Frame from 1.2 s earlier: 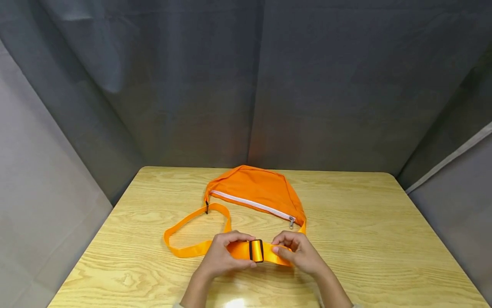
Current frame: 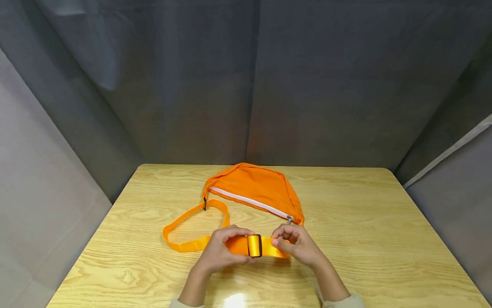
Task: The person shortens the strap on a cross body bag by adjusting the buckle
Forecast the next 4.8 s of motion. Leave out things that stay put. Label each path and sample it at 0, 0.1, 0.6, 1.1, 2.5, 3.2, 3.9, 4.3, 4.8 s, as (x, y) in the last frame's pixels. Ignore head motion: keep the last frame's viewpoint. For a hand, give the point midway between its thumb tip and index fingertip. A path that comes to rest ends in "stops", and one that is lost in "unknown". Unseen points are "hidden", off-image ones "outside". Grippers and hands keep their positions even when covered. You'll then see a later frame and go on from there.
left hand: (260, 246) (262, 246) (262, 247) (264, 246) (247, 242) (252, 241) (251, 241) (253, 241) (257, 241)
right hand: (280, 239) (279, 240) (279, 240) (279, 239) (270, 245) stops

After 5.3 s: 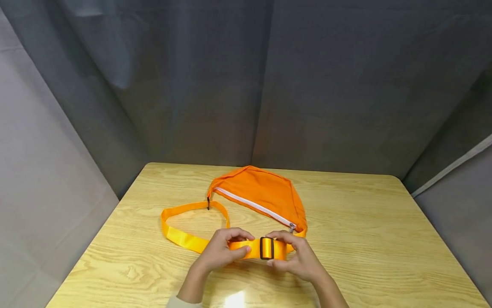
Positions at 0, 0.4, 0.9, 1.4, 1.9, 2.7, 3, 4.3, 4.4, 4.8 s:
left hand: (258, 243) (257, 241) (265, 248) (264, 249) (261, 247) (264, 248) stops

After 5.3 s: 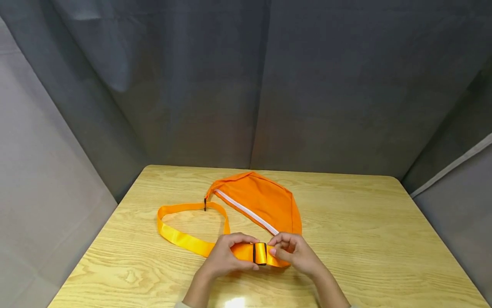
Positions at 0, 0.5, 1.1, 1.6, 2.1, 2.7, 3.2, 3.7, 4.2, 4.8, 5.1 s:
left hand: (266, 252) (266, 250) (263, 248) (265, 249) (266, 247) (253, 244) (245, 245) (237, 244) (253, 243) (243, 243) (256, 244)

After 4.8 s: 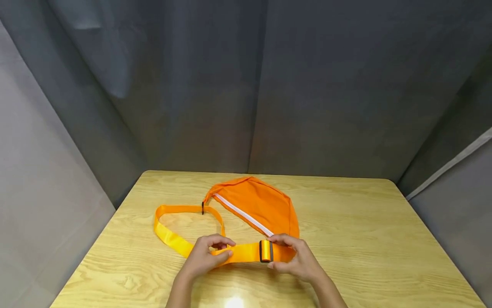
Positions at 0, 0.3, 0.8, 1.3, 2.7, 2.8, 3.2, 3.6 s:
left hand: (243, 247) (255, 247) (247, 245) (250, 247) (247, 241) (242, 236) (222, 217) (214, 203)
right hand: (274, 249) (271, 251) (275, 249) (274, 250) (285, 252) (285, 251) (277, 254) (265, 256)

